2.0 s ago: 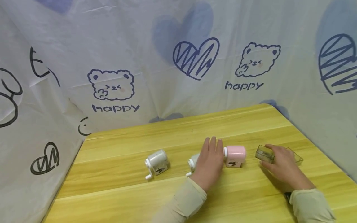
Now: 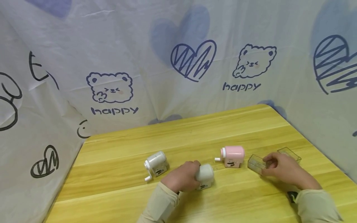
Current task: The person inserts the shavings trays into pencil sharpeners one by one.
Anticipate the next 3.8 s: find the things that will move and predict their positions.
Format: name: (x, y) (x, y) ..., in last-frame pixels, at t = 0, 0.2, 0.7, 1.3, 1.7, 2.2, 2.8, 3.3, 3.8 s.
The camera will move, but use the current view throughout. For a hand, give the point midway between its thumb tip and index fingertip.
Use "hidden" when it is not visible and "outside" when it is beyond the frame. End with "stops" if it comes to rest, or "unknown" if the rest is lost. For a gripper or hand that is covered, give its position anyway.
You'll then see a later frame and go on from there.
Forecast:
clear shavings tray: (258, 165) (256, 170) (242, 182) (226, 180) (221, 180) (220, 180) stops
right hand: (256, 163) (255, 168) (242, 177) (226, 176) (221, 175) (219, 175) (219, 175) stops

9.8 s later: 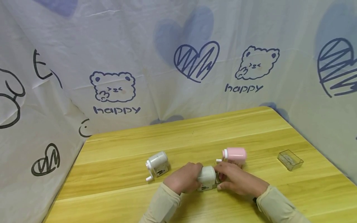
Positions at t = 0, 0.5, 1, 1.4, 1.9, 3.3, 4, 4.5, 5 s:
right hand: (211, 177) (211, 178) (210, 178) (209, 178) (208, 173) (206, 173) stops

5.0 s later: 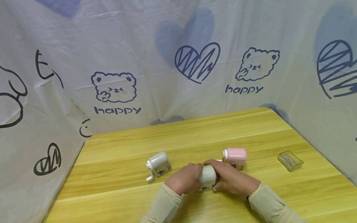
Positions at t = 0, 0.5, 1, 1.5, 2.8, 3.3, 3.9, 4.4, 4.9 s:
white pencil sharpener: (206, 178) (206, 178) (206, 177) (201, 161) stops
light grey pencil sharpener: (159, 165) (159, 165) (159, 165) (159, 165) (163, 171) (193, 184) (198, 181) stops
clear shavings tray: (291, 161) (291, 161) (291, 161) (291, 161) (289, 160) (279, 175) (240, 182) (228, 180) (221, 179)
left hand: (199, 176) (199, 176) (199, 176) (197, 159) (160, 169) (185, 181) (192, 180) stops
right hand: (205, 173) (204, 173) (204, 173) (233, 165) (285, 159) (276, 173) (239, 180) (226, 179) (219, 176)

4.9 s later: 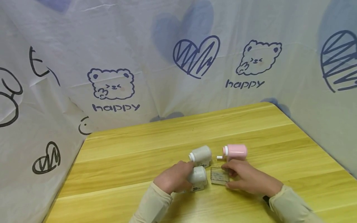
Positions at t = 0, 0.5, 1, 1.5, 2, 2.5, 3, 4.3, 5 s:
clear shavings tray: (220, 177) (216, 177) (214, 177) (214, 177) (211, 177) stops
right hand: (219, 173) (215, 173) (213, 173) (213, 173) (211, 173) stops

